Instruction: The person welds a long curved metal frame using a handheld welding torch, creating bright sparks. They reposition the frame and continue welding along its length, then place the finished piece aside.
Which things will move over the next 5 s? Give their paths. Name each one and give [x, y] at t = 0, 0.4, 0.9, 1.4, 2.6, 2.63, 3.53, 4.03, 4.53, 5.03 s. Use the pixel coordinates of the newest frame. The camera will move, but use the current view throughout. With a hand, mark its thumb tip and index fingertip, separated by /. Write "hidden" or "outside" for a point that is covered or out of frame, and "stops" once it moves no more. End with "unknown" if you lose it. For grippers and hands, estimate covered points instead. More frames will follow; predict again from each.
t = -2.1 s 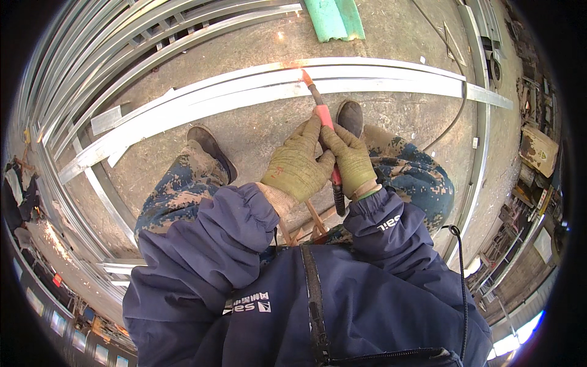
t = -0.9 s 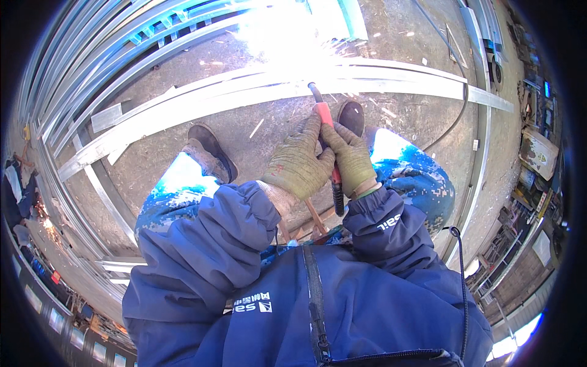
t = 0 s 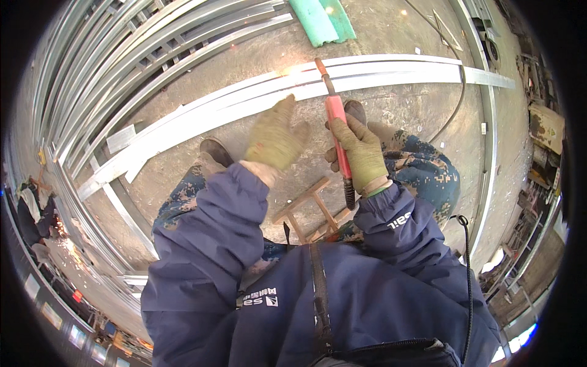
red-handled welding torch: [336, 114] [344, 128] [335, 129] [321, 131] stops
left hand: [304, 126]/[288, 98] [260, 101]/[250, 83] [258, 101]/[253, 88] [319, 169]/[306, 132] [331, 170]/[309, 133] stops
right hand: [335, 122]/[330, 120] [344, 139]/[340, 132] [335, 140]/[332, 133] [321, 142]/[318, 139] stops

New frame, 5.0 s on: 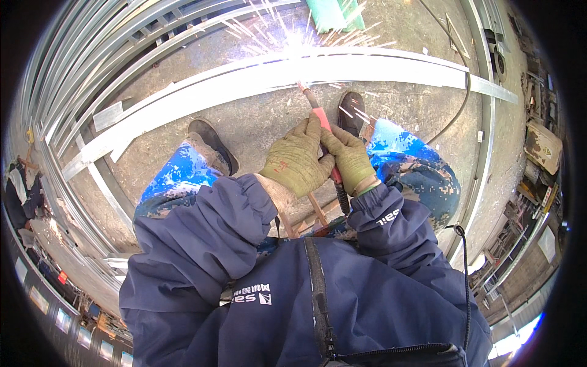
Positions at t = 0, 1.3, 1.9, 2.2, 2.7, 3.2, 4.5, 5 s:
left hand: [330, 162]/[309, 122] [329, 160]/[310, 111] [327, 157]/[309, 112] [327, 157]/[309, 109] [326, 157]/[307, 109] [326, 156]/[305, 108] [326, 152]/[307, 108] [328, 150]/[309, 107]

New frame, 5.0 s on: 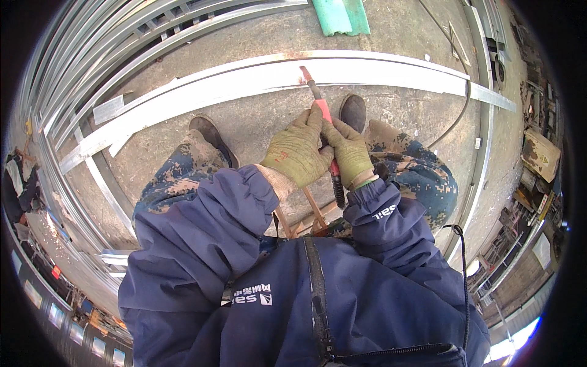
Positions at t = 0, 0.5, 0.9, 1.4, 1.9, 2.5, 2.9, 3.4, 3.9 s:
red-handled welding torch: [323, 112] [324, 111] [326, 110] [345, 132] [338, 127] [327, 125] [327, 120] stops
left hand: [330, 150]/[313, 107] [330, 150]/[313, 106] [327, 146]/[314, 104] [264, 100]/[263, 64] [256, 95]/[265, 71] [256, 81]/[255, 58] [329, 165]/[317, 119] stops
right hand: [323, 123]/[317, 119] [323, 122]/[318, 118] [326, 119]/[320, 117] [344, 142]/[338, 136] [337, 140]/[332, 131] [328, 134]/[322, 133] [327, 130]/[320, 129] stops

